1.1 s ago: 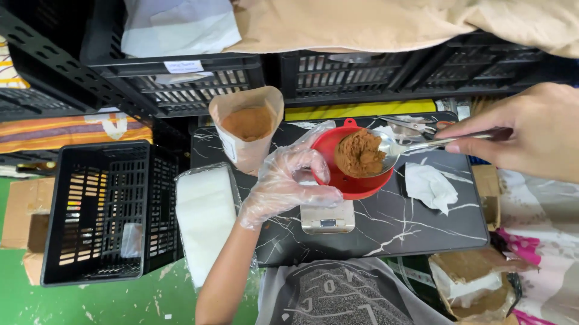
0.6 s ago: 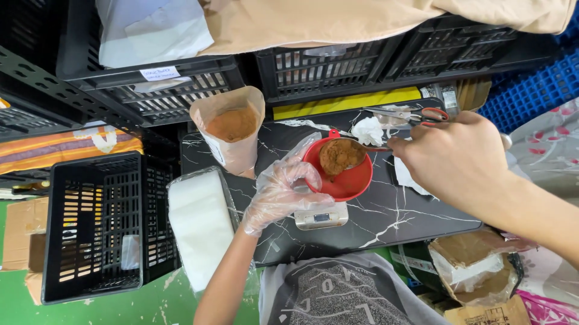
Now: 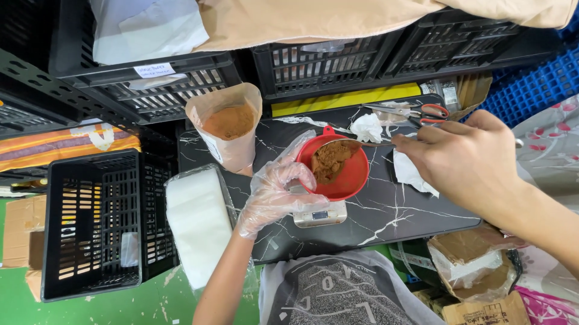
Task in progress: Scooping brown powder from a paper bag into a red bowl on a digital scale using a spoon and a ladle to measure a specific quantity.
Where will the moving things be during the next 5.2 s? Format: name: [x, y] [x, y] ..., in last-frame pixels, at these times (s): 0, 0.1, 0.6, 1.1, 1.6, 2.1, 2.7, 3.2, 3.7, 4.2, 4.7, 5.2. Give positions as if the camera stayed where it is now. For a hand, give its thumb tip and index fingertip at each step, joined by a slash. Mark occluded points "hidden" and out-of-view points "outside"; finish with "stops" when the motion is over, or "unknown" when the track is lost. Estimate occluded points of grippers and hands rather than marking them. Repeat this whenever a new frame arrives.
metal spoon with black handle: [385, 144] [385, 143] [385, 146] [406, 151] [392, 144] [403, 153] [424, 147] [390, 140] [398, 150] [405, 162] [393, 146] [406, 162]
right hand: [432, 131]/[404, 145] [438, 129]/[407, 144] [397, 132]/[380, 141] [445, 134]/[406, 147] [411, 132]/[385, 143] [428, 146]/[393, 153] [434, 141]/[414, 142] [411, 127]/[380, 138] [419, 144]/[384, 146] [431, 161]/[391, 161] [433, 140]/[385, 143] [456, 158]/[400, 153]

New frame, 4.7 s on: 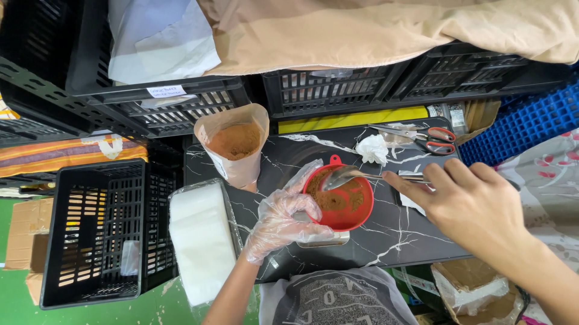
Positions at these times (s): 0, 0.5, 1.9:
metal spoon with black handle: [398, 178] [410, 194] [397, 198]
right hand: [438, 175]/[389, 174] [461, 194]/[404, 186] [440, 207]/[389, 195]

